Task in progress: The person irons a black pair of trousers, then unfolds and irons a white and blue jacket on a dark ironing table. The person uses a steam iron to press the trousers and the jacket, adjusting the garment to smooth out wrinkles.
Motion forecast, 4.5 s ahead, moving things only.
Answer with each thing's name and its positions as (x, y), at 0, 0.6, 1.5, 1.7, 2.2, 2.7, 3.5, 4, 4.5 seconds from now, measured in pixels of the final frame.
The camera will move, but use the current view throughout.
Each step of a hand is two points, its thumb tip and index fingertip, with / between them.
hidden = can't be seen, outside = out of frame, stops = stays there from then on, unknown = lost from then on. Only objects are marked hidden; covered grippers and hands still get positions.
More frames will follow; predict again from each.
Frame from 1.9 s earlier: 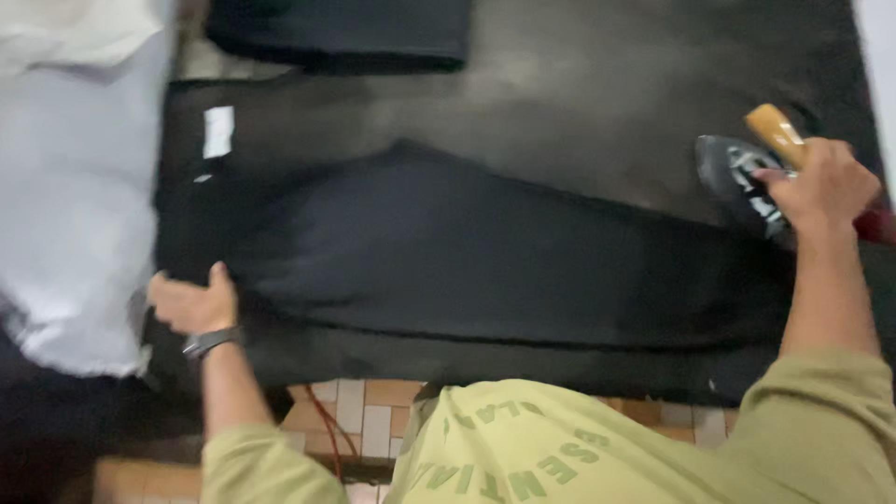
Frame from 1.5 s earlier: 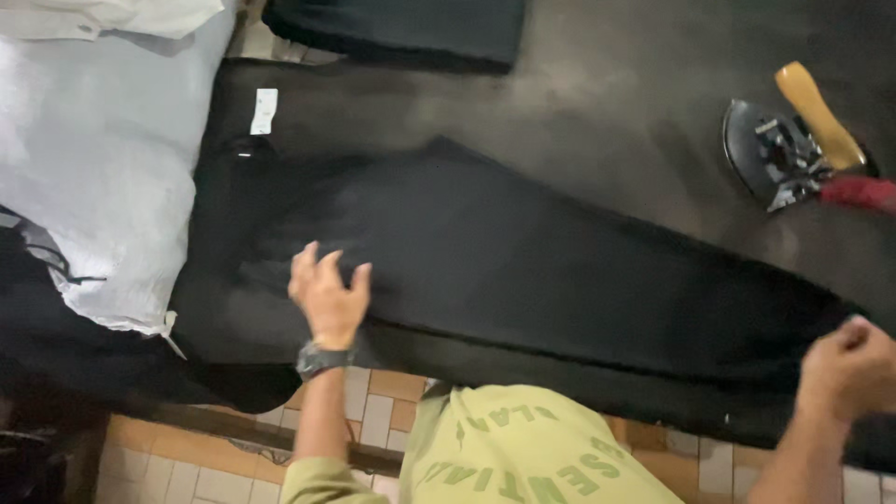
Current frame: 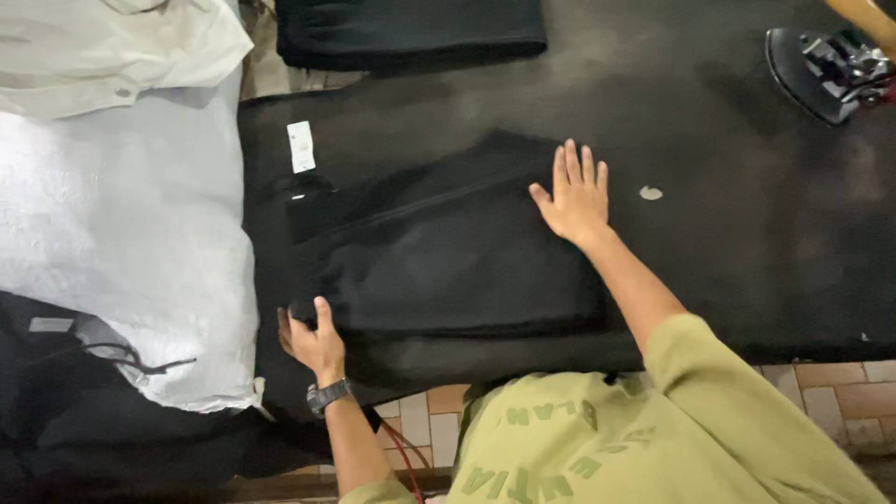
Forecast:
black trousers with white tag: (448, 245) (454, 250) outside outside (429, 6) stops
white and blue hooded jacket: (112, 49) (112, 49) (112, 49) (112, 49) (112, 49) outside (477, 283) (635, 328) (635, 266)
left hand: (320, 300)/(294, 297) (315, 284)/(316, 290) outside (287, 2)/(266, 27) (278, 59)/(248, 4) (35, 52)/(17, 53) (671, 372)/(669, 347) (600, 381)/(587, 365) unknown
right hand: (530, 195)/(552, 161) (612, 333)/(601, 313) (594, 2)/outside (548, 52)/(543, 36) (533, 190)/(546, 156) (526, 290)/(529, 272) (687, 316)/(665, 299) outside outside

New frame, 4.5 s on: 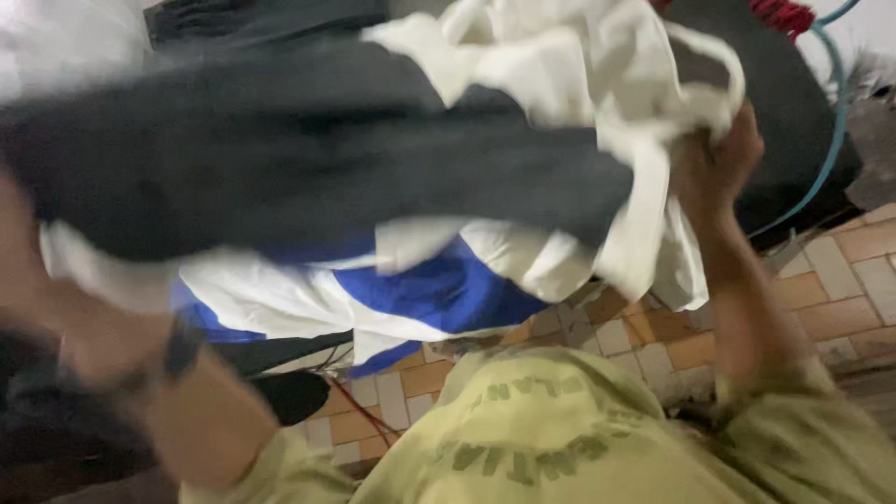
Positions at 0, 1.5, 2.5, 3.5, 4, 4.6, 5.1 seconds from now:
white and blue hooded jacket: (448, 182) (502, 222) (417, 179) (504, 311) (482, 284) (478, 236) (475, 233)
right hand: (695, 109)/(704, 98) (626, 183)/(632, 188) outside (707, 182)/(712, 182) (704, 154)/(710, 156) (558, 121)/(578, 103) (690, 112)/(697, 105)

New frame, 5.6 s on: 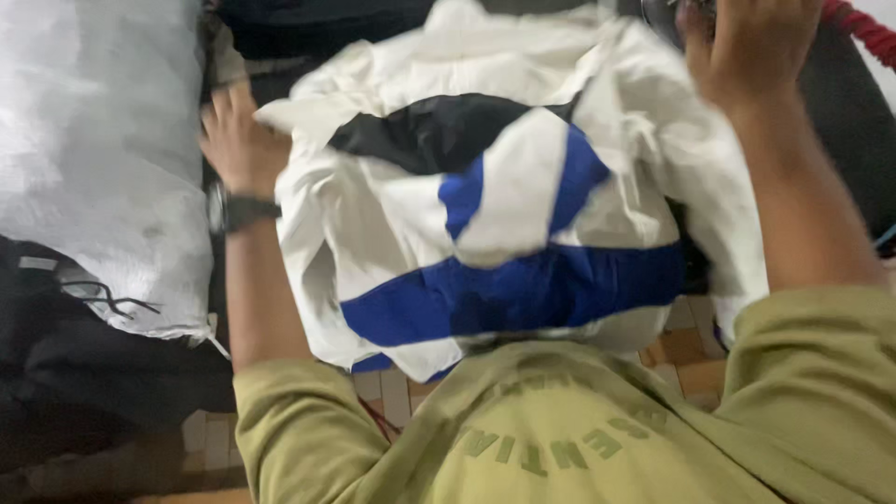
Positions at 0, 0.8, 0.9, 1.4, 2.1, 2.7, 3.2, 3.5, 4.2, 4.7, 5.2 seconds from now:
white and blue hooded jacket: (497, 203) (505, 207) (502, 202) (514, 207) (519, 207) (523, 210) (525, 203) (497, 172) (514, 188) (504, 190) (501, 186)
left hand: (283, 109)/(231, 64) (339, 202)/(335, 217) (345, 176)/(336, 171) (330, 237)/(334, 248) (352, 286)/(346, 290) (357, 307)/(339, 307) (408, 216)/(403, 208) (407, 176)/(392, 159) (406, 123)/(379, 135) (368, 131)/(354, 147) (299, 251)/(291, 276)

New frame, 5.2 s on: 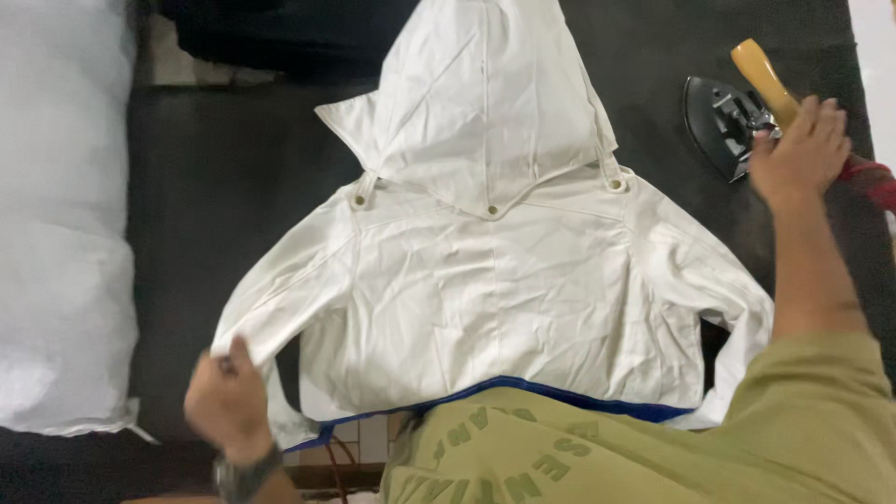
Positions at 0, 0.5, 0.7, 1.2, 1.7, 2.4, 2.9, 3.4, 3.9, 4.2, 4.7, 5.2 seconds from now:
steam iron with wooden handle: (736, 119) (719, 116) (688, 166) (580, 214) (668, 337) (546, 269) (502, 322) (434, 232) (443, 365) (434, 242) (413, 365) (334, 405)
white and blue hooded jacket: (490, 273) (491, 265) (490, 281) (486, 284) (490, 291) (478, 296) (478, 296) (480, 295) (481, 293) (485, 304) (493, 287) (489, 284)
left hand: (247, 335)/(235, 357) (310, 328)/(301, 331) (311, 326)/(304, 318) (326, 313)/(305, 311) (323, 322)/(307, 303) (485, 404)/(486, 363) (411, 399)/(410, 378) (330, 317)/(321, 315) (318, 321)/(321, 316) (318, 340)/(320, 340) (312, 378)/(316, 388) (217, 434)/(210, 418)
right hand: (756, 124)/(806, 90) (732, 125)/(750, 124) (717, 177)/(743, 154) (595, 209)/(614, 203) (688, 351)/(705, 349) (569, 275)/(577, 258) (524, 335)/(518, 318) (455, 234)/(464, 223) (471, 374)/(463, 349) (458, 248)/(463, 232) (441, 366)/(425, 345) (345, 412)/(336, 404)

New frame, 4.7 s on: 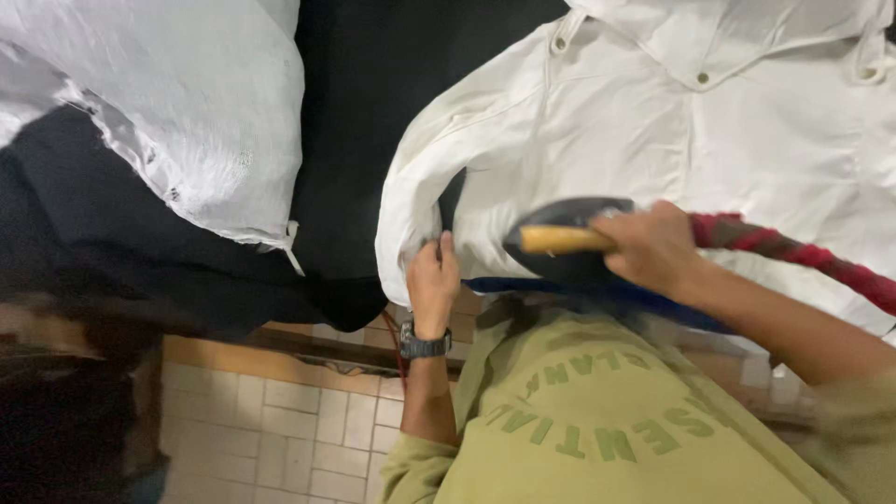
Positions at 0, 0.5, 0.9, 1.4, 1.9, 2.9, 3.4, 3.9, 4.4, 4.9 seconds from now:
steam iron with wooden handle: (571, 241) (489, 266) (762, 247) (820, 228) (665, 205) (802, 156) (751, 266) outside outside outside
white and blue hooded jacket: (686, 168) (674, 167) (674, 167) (674, 167) (674, 167) (674, 167) (674, 167) (674, 167) (674, 167) (720, 164)
left hand: (451, 241)/(446, 254) (382, 265)/(372, 251) (519, 223)/(510, 182) (523, 205)/(509, 176) (516, 200)/(510, 159) (578, 264)/(577, 221) (678, 265)/(671, 220) (593, 273)/(567, 241) (608, 225)/(591, 203) (653, 228)/(642, 207)
right hand: (604, 246)/(591, 221) (496, 274)/(487, 265) (762, 274)/(775, 249) (854, 229)/(875, 220) (691, 207)/(682, 183) (824, 172)/(833, 161) (776, 291)/(778, 270) outside outside outside

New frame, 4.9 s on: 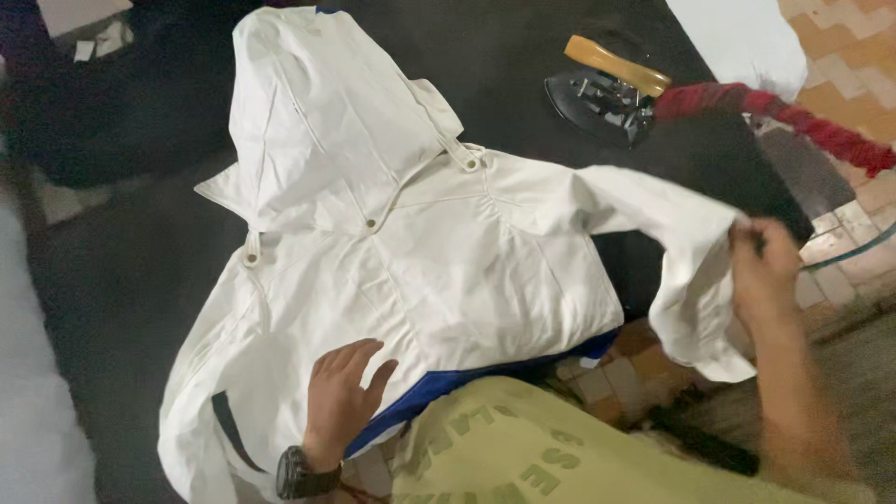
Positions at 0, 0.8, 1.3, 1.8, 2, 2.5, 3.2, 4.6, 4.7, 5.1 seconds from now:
steam iron with wooden handle: (605, 98) (605, 98) (605, 98) (605, 98) (605, 98) (605, 98) (605, 98) (535, 202) (527, 213) (509, 207)
white and blue hooded jacket: (399, 287) (391, 290) (393, 287) (399, 290) (386, 275) (395, 281) (396, 289) (408, 272) (414, 273) (418, 270)
left hand: (389, 358)/(379, 342) (460, 339)/(479, 311) (229, 380)/(183, 394) (227, 336)/(206, 338) (159, 367)/(151, 362) (203, 366)/(198, 361) (229, 381)/(220, 373) (262, 363)/(241, 370) (263, 373)/(249, 370) (202, 365)/(210, 373)
right hand: (726, 227)/(723, 225) (538, 165)/(518, 151) (520, 161)/(515, 158) (524, 166)/(518, 161) (538, 143)/(535, 143) (537, 147)/(528, 150) (573, 289)/(552, 268) unknown

